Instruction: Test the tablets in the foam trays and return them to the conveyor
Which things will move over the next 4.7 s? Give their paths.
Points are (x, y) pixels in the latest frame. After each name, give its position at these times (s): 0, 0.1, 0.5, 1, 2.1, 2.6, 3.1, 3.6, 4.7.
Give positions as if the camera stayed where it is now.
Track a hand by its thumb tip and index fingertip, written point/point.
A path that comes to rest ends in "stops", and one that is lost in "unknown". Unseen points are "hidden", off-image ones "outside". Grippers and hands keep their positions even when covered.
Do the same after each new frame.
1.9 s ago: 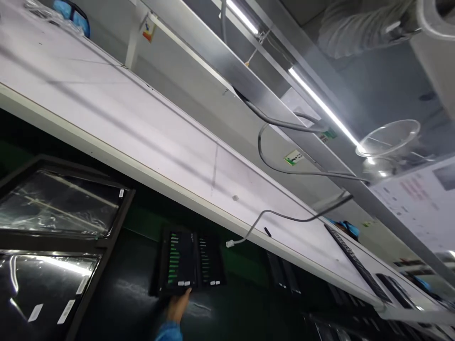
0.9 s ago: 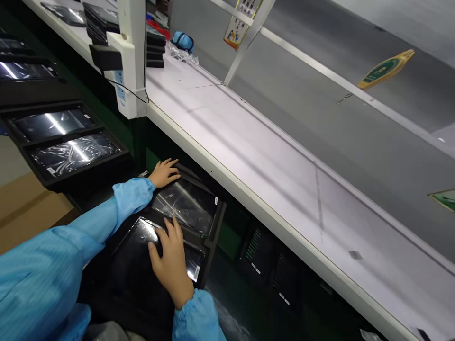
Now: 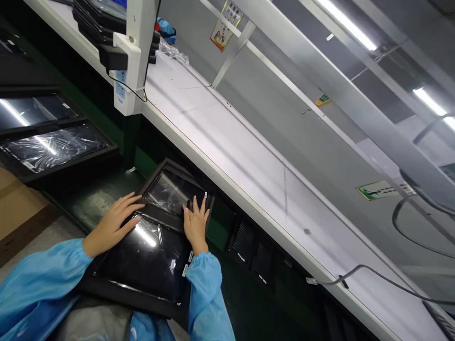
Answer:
left hand: (138, 218)/(146, 206) (132, 235)/(143, 222) (126, 280)/(143, 271) (136, 282)/(147, 278) (113, 257)/(129, 241) (109, 244)/(113, 219) (111, 244)/(114, 219) (114, 243)/(123, 220) (120, 258)/(138, 238)
right hand: (188, 208)/(183, 203) (197, 198)/(194, 194) (204, 207)/(197, 202) (188, 212)/(181, 206) (191, 245)/(195, 232) (195, 251)/(202, 242) (189, 259)/(200, 244) (184, 269)/(201, 247) (177, 273)/(202, 247)

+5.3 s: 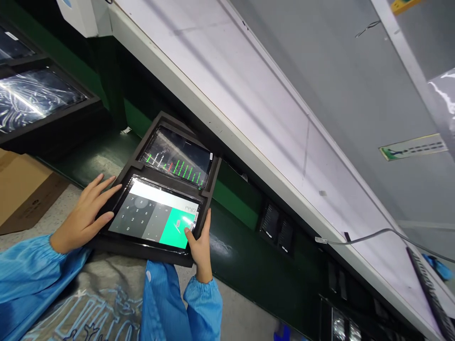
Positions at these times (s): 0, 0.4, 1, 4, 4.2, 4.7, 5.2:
black foam tray with two tablets: (167, 181) (155, 185) (147, 190) (262, 201) (257, 204) stops
left hand: (112, 208)/(119, 184) (117, 207)/(124, 185) (117, 202)/(121, 181) (156, 163)/(163, 153) (171, 141)/(172, 135) (171, 135)/(168, 137) (172, 134)/(170, 136)
right hand: (189, 227)/(211, 209) (191, 225)/(211, 210) (198, 223)/(214, 211) (243, 203)/(237, 202) (235, 203)/(225, 200) (156, 201)/(155, 191) (130, 193)/(138, 183)

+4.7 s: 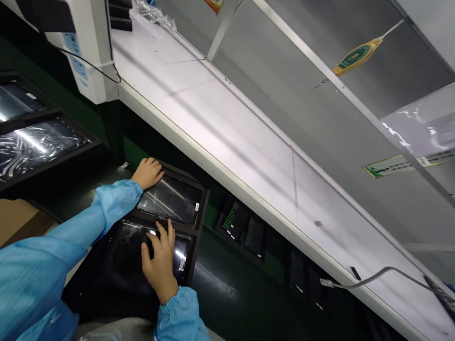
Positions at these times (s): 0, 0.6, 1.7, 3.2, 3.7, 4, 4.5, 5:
left hand: (164, 171)/(161, 173) (165, 171)/(163, 171) (113, 282)/(128, 274) (104, 271)/(99, 238) (121, 229)/(116, 204) (143, 193)/(141, 179) (149, 189)/(155, 182) (154, 190)/(157, 184)
right hand: (146, 244)/(145, 233) (118, 237)/(128, 223) (196, 207)/(200, 199) (191, 219)/(204, 210) (197, 210)/(206, 203) (193, 208)/(204, 200) stops

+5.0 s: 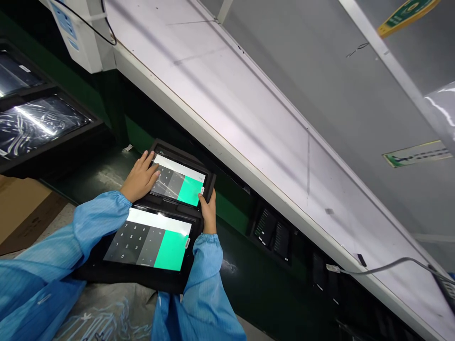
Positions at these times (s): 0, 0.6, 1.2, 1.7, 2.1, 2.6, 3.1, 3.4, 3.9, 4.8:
left hand: (160, 173)/(162, 167) (153, 169)/(155, 156) (111, 227)/(120, 206) (109, 240)/(123, 223) (117, 243)/(131, 225) (112, 242)/(123, 220) (114, 235)/(125, 215) (132, 206)/(140, 193) (143, 198)/(148, 186) (138, 192)/(144, 179)
right hand: (201, 194)/(211, 184) (197, 195)/(213, 184) (188, 242)/(203, 224) (178, 255)/(200, 233) (177, 256)/(198, 233) (179, 254)/(197, 233) (181, 248)/(199, 231) (189, 248)/(204, 236) (179, 257)/(181, 243) (139, 258)/(147, 236)

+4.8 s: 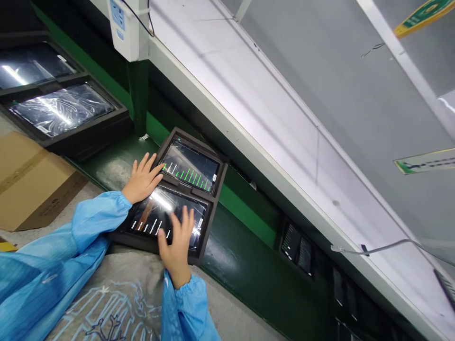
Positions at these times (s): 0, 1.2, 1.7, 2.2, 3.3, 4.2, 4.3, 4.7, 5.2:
black foam tray with two tablets: (181, 189) (248, 263) (260, 240) (272, 215) stops
right hand: (162, 230)/(169, 212) (243, 291)/(227, 281) unknown

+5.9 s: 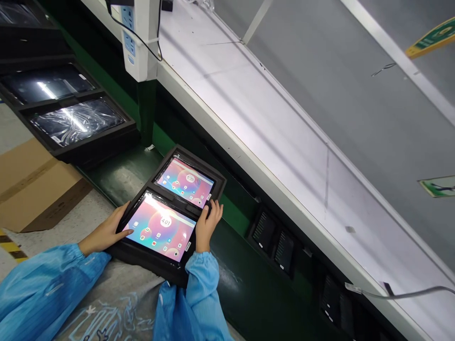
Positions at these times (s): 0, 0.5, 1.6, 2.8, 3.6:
left hand: (133, 227)/(131, 200) (151, 189)/(148, 177) (169, 169)/(177, 168) (174, 164)/(175, 163) (132, 216)/(135, 197)
right hand: (207, 208)/(209, 200) (208, 207)/(219, 201) (204, 199)/(222, 188) (205, 194)/(225, 190) (181, 247)/(206, 231)

